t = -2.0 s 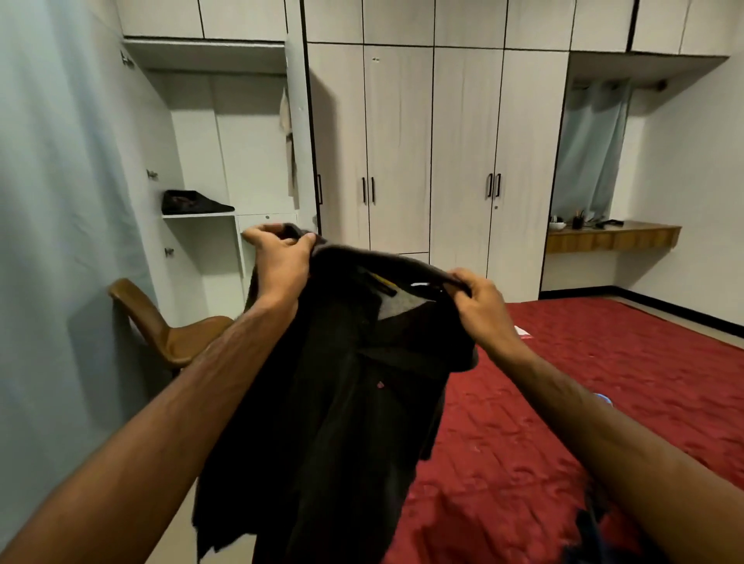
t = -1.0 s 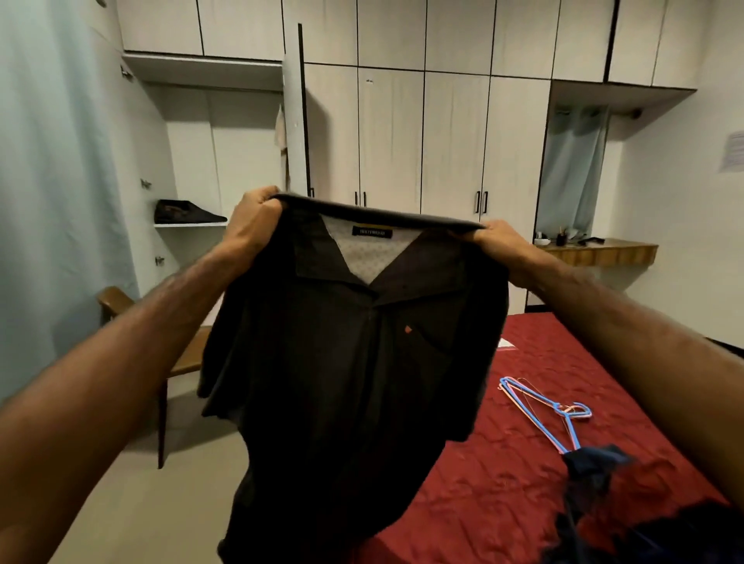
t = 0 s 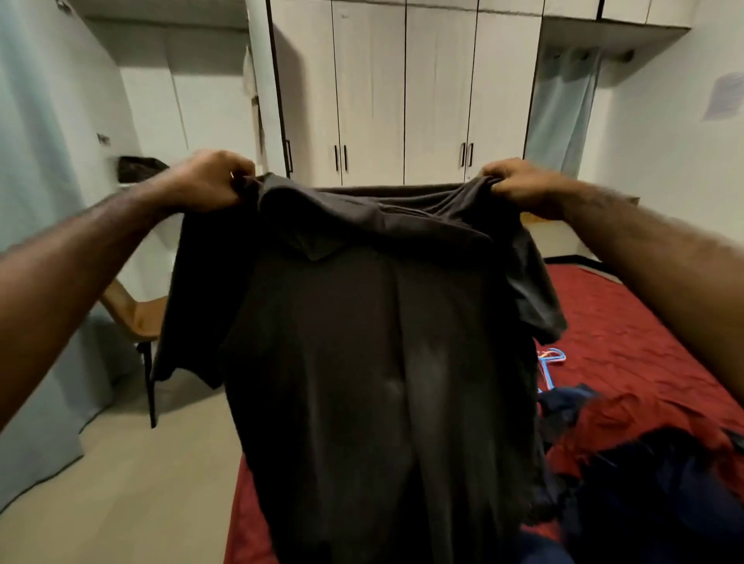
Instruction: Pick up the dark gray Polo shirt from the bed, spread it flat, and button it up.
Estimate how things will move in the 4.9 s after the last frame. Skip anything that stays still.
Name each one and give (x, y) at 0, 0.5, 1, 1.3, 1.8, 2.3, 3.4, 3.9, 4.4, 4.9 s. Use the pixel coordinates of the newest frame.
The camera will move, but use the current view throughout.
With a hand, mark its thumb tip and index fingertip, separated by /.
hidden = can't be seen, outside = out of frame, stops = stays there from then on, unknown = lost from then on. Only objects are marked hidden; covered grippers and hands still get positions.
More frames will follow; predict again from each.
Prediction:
dark gray polo shirt: (378, 384) (362, 383) (370, 436) (362, 422) (367, 443) (378, 440) (377, 446) (374, 445) (376, 452) (384, 449)
left hand: (247, 204)/(251, 197) (262, 269)/(272, 271) (308, 354)/(308, 354) (312, 356)/(306, 357) (314, 358)/(312, 354) (366, 509)/(358, 479) (268, 560)/(263, 535) (254, 561)/(274, 543) (283, 538)/(270, 542) (387, 423)/(385, 406)
right hand: (496, 200)/(478, 203) (436, 271)/(430, 275) (408, 356)/(415, 360) (408, 356)/(415, 359) (407, 355)/(413, 352) (427, 462)/(428, 437) (466, 507)/(460, 478) (479, 520)/(456, 502) (477, 507)/(462, 512) (433, 407)/(432, 396)

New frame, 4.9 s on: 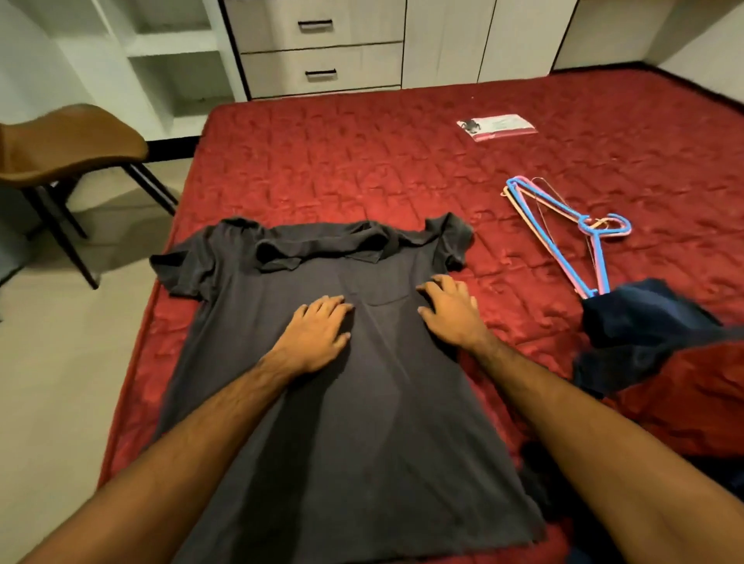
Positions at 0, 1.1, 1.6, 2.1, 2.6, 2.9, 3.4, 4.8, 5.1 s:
dark gray polo shirt: (343, 366) (320, 355) (315, 357) (328, 356) (318, 338) (330, 359) (331, 361) (328, 356) (333, 348)
left hand: (348, 333)/(348, 305) (387, 247)/(389, 230) (421, 263)/(441, 249) (439, 249)/(437, 239) (443, 327)/(440, 299) (395, 522)/(389, 465) outside/(369, 537) (228, 276)/(236, 261) (271, 260)/(276, 244)
right hand: (421, 310)/(420, 290) (466, 232)/(466, 221) (466, 217)/(480, 212) (444, 351)/(468, 359) (480, 414)/(477, 414) (487, 424)/(491, 427) (500, 503)/(518, 422) (272, 268)/(279, 253) (336, 260)/(331, 248)

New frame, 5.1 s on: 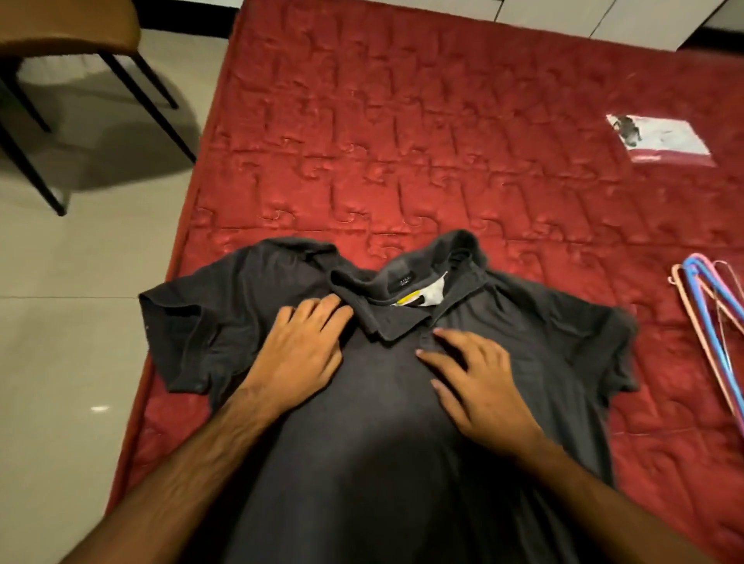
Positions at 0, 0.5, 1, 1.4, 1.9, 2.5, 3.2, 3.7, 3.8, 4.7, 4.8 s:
dark gray polo shirt: (389, 465) (394, 451) (395, 437) (410, 433) (407, 438) (407, 438) (407, 438) (407, 438) (407, 438) (415, 441) (421, 442)
blue plastic hanger: (718, 314) (718, 314) (718, 314) (718, 314) (718, 362) (719, 363) (499, 250) (417, 290) (450, 251) (425, 232) (399, 264)
left hand: (332, 348)/(340, 313) (361, 272)/(356, 235) (369, 244)/(354, 237) (449, 294)/(465, 275) (540, 345)/(544, 311) (544, 344)/(550, 310) (501, 195)/(507, 168) (363, 157)/(423, 182) (387, 170)/(433, 196) (466, 274)/(463, 279) (480, 277)/(467, 281)
right hand: (437, 378)/(428, 348) (470, 242)/(481, 229) (484, 232)/(499, 239) (559, 285)/(561, 263) (740, 388)/(737, 376) (721, 387)/(726, 381) (518, 328)/(527, 315) (524, 229)/(509, 245) (564, 219)/(549, 228) (500, 186)/(491, 199) (483, 209)/(476, 221)

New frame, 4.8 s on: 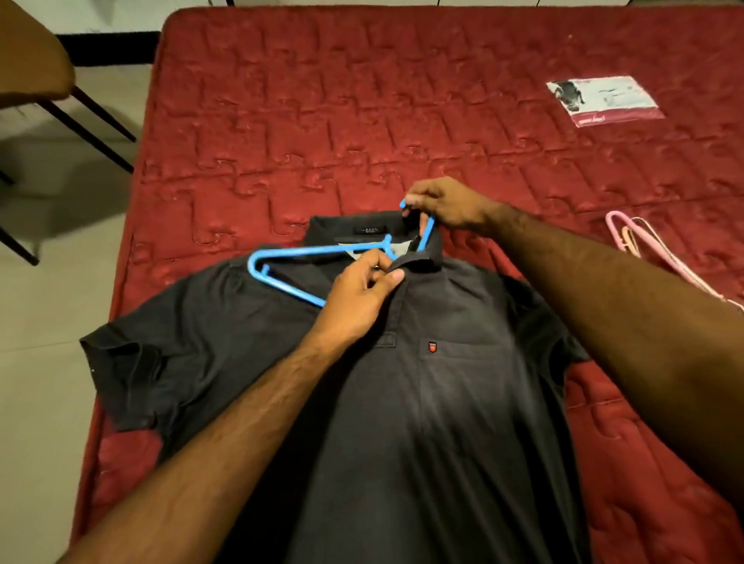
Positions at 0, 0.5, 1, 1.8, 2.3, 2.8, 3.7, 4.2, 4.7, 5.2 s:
dark gray polo shirt: (378, 442) (376, 441) (371, 431) (366, 435) (369, 445) (365, 451) (367, 448) (369, 439) (364, 437) (355, 438)
blue plastic hanger: (343, 267) (402, 240) (403, 247) (377, 237) stops
left hand: (405, 272)/(394, 278) (342, 307)/(361, 279) (284, 287)/(296, 274) (314, 266)/(334, 221) (345, 315)/(356, 304) (355, 306)/(355, 305) (362, 304)/(357, 307) (362, 302)/(372, 267) (363, 273)/(362, 270) (365, 279)/(365, 274)
right hand: (412, 200)/(408, 213) (457, 169)/(450, 181) (458, 168)/(454, 180) (398, 175)/(398, 166) (360, 312)/(386, 318) (383, 315)/(389, 318) (366, 313)/(372, 313) (389, 275)/(393, 295) (383, 285)/(394, 290) (374, 280)/(380, 278)

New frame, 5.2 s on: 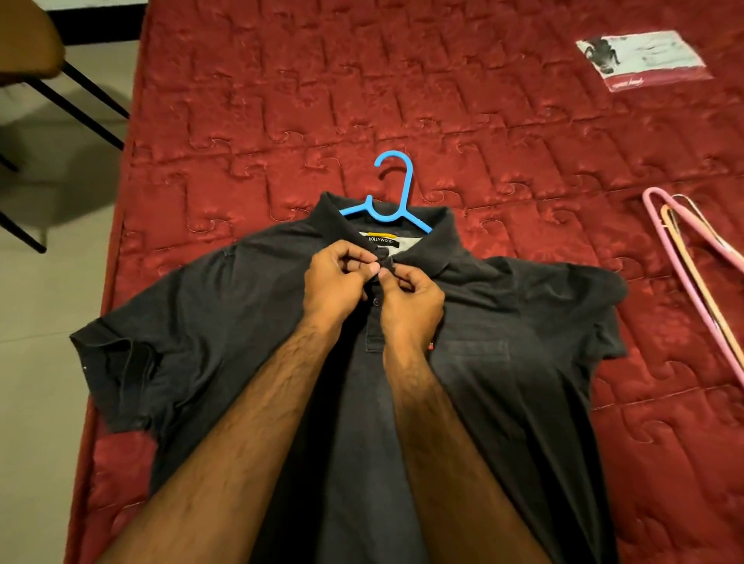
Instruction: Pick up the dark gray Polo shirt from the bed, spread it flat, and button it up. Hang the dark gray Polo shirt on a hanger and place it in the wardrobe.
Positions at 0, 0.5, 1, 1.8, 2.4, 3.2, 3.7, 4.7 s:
dark gray polo shirt: (363, 436) (366, 435) (361, 436) (397, 439) (407, 439) outside hidden hidden
blue plastic hanger: (385, 219) (385, 219) (385, 219) (385, 219) (385, 219) outside hidden hidden
left hand: (371, 268)/(371, 263) (376, 265)/(375, 261) (365, 261)/(361, 261) (439, 311)/(487, 277) (354, 286)/(365, 243) outside unknown
right hand: (382, 269)/(388, 267) (380, 280)/(379, 271) (383, 262)/(382, 272) (554, 283)/(575, 294) (516, 286)/(518, 268) (624, 24)/(615, 29) unknown

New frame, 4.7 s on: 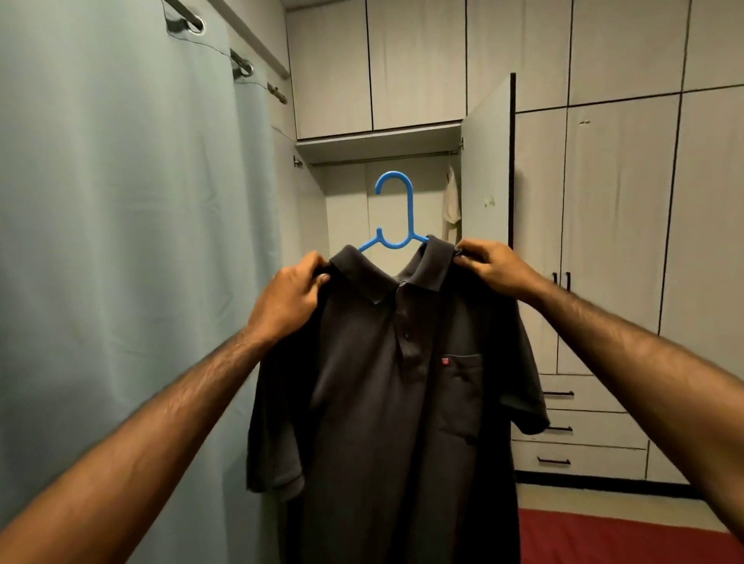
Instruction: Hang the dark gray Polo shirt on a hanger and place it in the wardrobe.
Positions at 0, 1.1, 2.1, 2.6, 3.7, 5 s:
dark gray polo shirt: (401, 430) (414, 314) (426, 316) (421, 313) (430, 217) (456, 225)
blue plastic hanger: (394, 245) (404, 228) (416, 257) (414, 252) (425, 176) (433, 181)
left hand: (324, 277)/(323, 277) (372, 242)/(371, 242) (394, 266)/(395, 263) (394, 261)/(394, 258) (423, 195)/(422, 187) (446, 219)/(445, 209)
right hand: (457, 259)/(450, 261) (435, 234)/(435, 238) (439, 261)/(439, 262) (433, 255)/(434, 257) (437, 175)/(438, 172) (447, 220)/(447, 207)

